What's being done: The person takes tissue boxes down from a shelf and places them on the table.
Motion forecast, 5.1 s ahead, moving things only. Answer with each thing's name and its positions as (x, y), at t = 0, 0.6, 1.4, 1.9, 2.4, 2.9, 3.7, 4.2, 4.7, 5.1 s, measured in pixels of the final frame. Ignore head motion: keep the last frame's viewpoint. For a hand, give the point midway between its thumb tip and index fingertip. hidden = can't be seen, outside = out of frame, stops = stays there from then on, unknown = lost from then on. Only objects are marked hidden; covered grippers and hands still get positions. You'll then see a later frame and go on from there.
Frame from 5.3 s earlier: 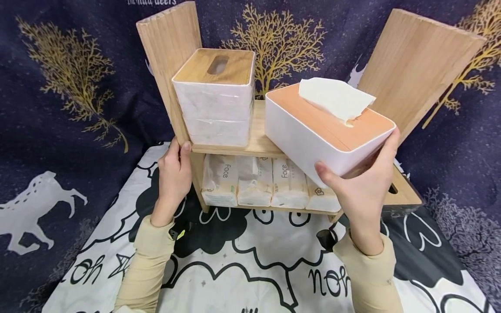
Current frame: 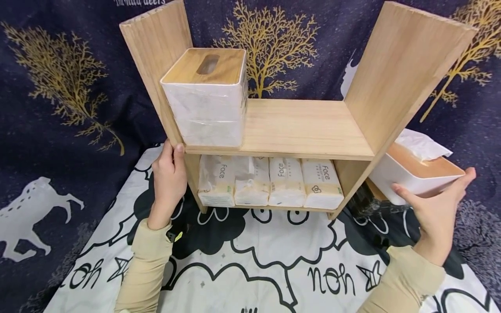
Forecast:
white tissue box with bamboo lid: (206, 84) (206, 84) (206, 84) (206, 84) (206, 84) (206, 84) (206, 84) (212, 86) (220, 88) (226, 90)
right hand: (437, 179) (428, 184) (472, 167) (370, 162) (292, 155) (261, 116) (229, 97) (238, 101) (249, 104) (257, 103)

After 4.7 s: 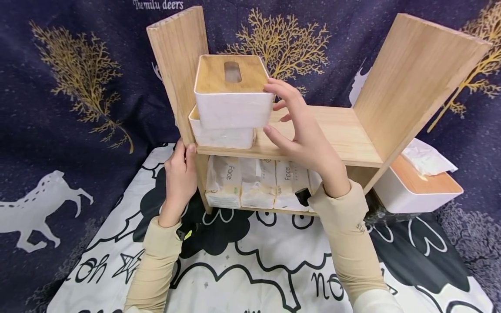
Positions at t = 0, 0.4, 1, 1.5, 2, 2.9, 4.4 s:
white tissue box with bamboo lid: (234, 91) (240, 93) (242, 94) (239, 94) (242, 94) (245, 96) (274, 121)
right hand: (265, 107) (273, 106) (264, 107) (242, 105) (251, 101) (258, 101) (315, 126)

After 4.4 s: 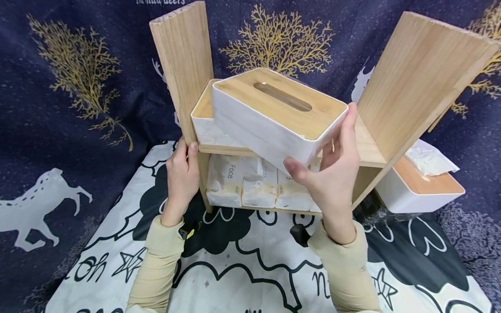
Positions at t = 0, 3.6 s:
white tissue box with bamboo lid: (278, 120) (454, 250)
right hand: (322, 126) (490, 249)

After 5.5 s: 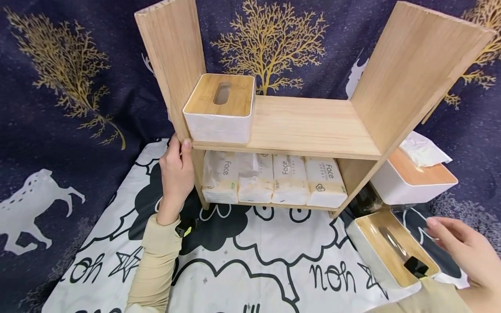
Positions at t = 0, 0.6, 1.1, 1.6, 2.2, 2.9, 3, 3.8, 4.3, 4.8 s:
white tissue box with bamboo lid: (221, 109) (221, 109) (221, 109) (221, 109) (220, 109) (228, 112) (230, 113) (240, 122) stops
right hand: (429, 221) (359, 200) (298, 169) (259, 129) (240, 108) (243, 113) (245, 115) (270, 122) (253, 138) (249, 134)

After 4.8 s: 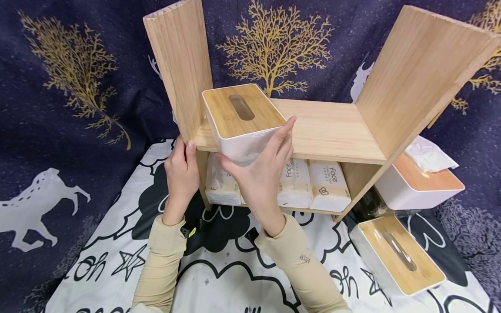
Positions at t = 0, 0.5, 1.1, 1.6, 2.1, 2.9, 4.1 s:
white tissue box with bamboo lid: (243, 123) (247, 125) (253, 129) (254, 128) (257, 131) (266, 139) (305, 159)
right hand: (253, 135) (260, 139) (274, 145) (271, 141) (275, 140) (288, 148) (337, 166)

